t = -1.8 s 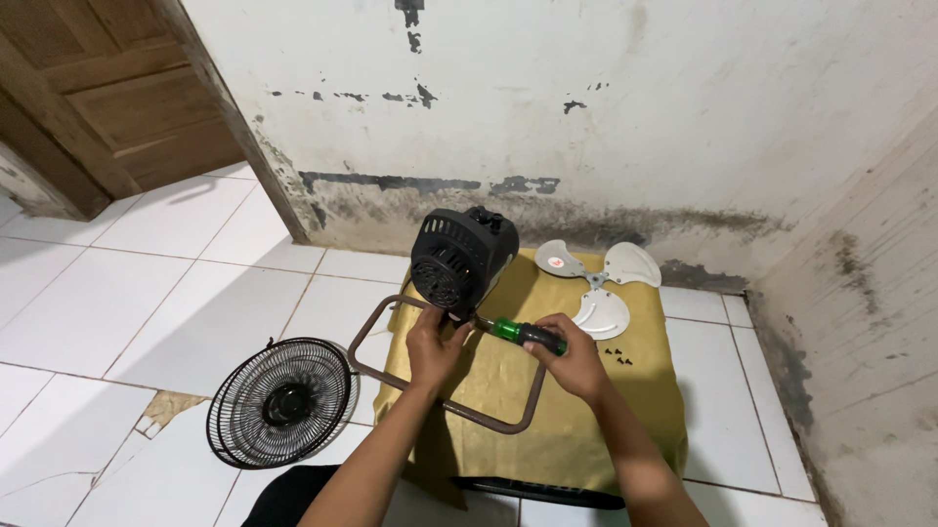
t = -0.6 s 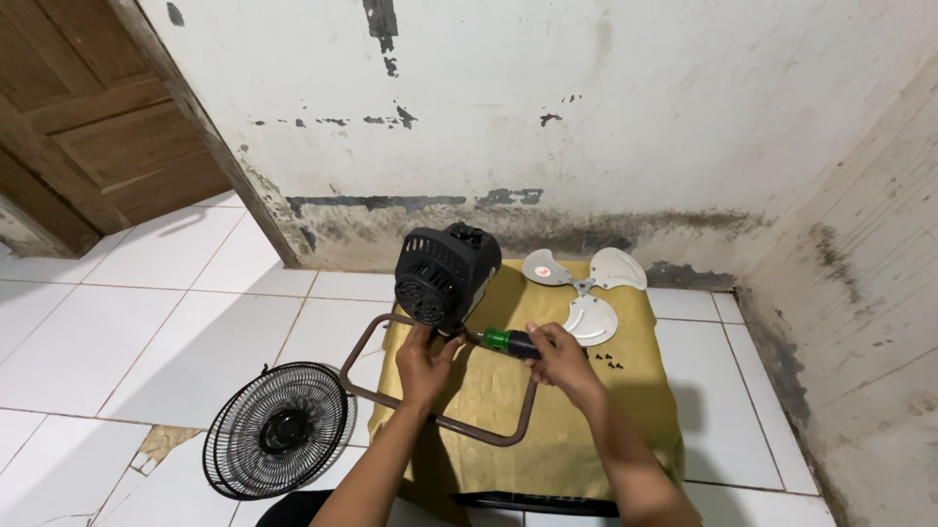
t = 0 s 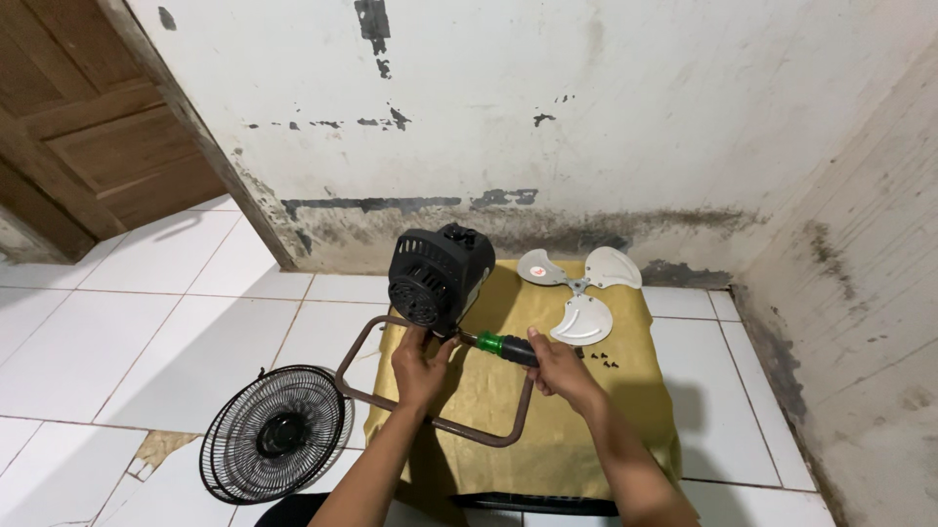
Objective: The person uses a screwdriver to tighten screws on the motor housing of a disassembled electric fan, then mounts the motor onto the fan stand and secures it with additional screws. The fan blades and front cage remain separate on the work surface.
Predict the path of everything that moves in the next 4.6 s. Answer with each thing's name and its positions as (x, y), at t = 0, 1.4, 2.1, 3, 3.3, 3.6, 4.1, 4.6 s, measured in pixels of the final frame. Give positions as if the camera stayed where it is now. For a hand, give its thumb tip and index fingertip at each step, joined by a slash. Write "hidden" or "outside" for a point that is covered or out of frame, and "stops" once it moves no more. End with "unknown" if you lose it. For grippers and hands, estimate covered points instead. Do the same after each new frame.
right hand: (531, 329)/(530, 363) (517, 348)/(518, 336) (525, 337)/(532, 355) (539, 328)/(537, 324) (535, 331)/(536, 317) (533, 322)/(537, 325) (523, 340)/(532, 314) (521, 345)/(533, 342)

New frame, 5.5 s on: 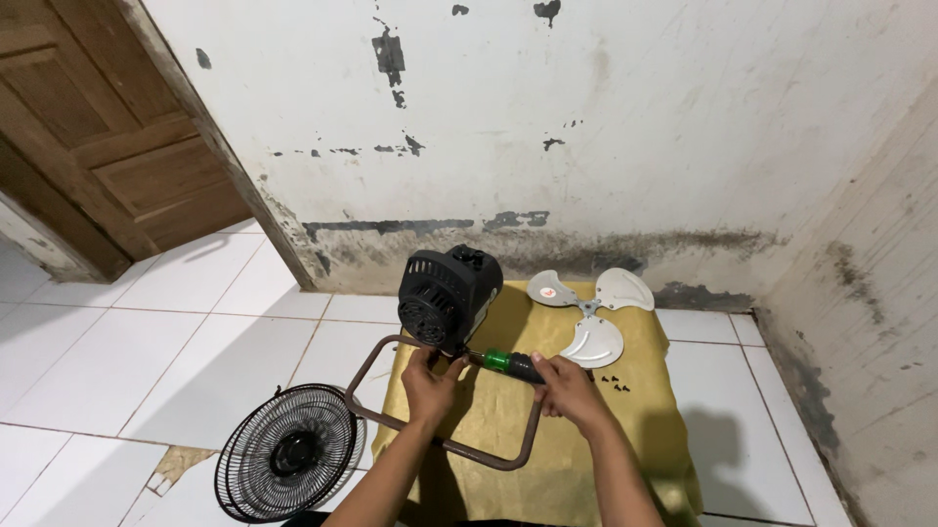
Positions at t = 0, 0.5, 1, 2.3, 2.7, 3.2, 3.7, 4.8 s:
right hand: (534, 356)/(538, 381) (527, 374)/(537, 377) (527, 356)/(533, 371) (529, 362)/(539, 346) (527, 357)/(539, 378) (522, 361)/(531, 372) (518, 365)/(538, 375) (512, 372)/(523, 355)

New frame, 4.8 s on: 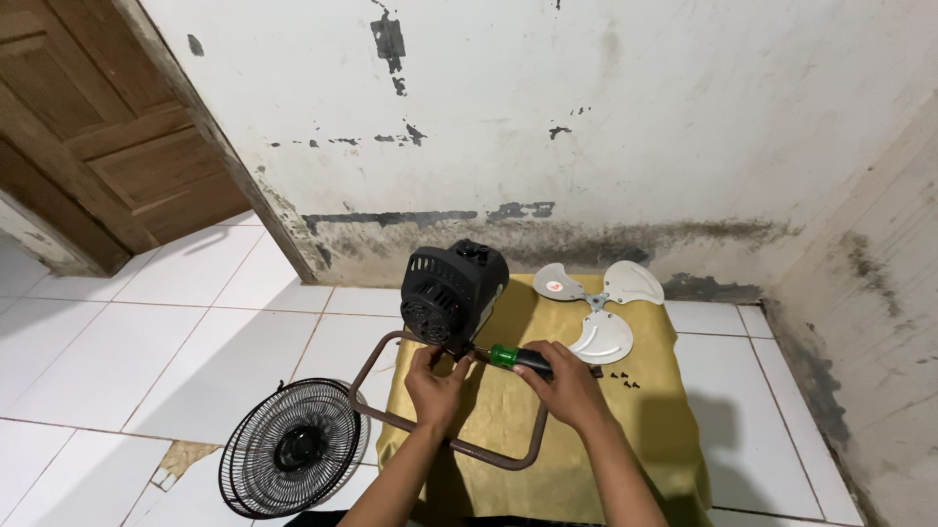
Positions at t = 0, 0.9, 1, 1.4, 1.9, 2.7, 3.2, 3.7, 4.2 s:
left hand: (468, 356)/(446, 349) (467, 356)/(449, 350) (467, 355)/(450, 349) (468, 355)/(447, 349) (469, 355)/(450, 345) (439, 352)/(444, 350) stops
right hand: (516, 369)/(528, 350) (515, 373)/(539, 357) (516, 375)/(540, 361) (515, 367)/(528, 347) (510, 360)/(526, 349) (511, 349)/(525, 351) (519, 372)/(535, 355) (517, 377)/(535, 360) (516, 369)/(536, 366)

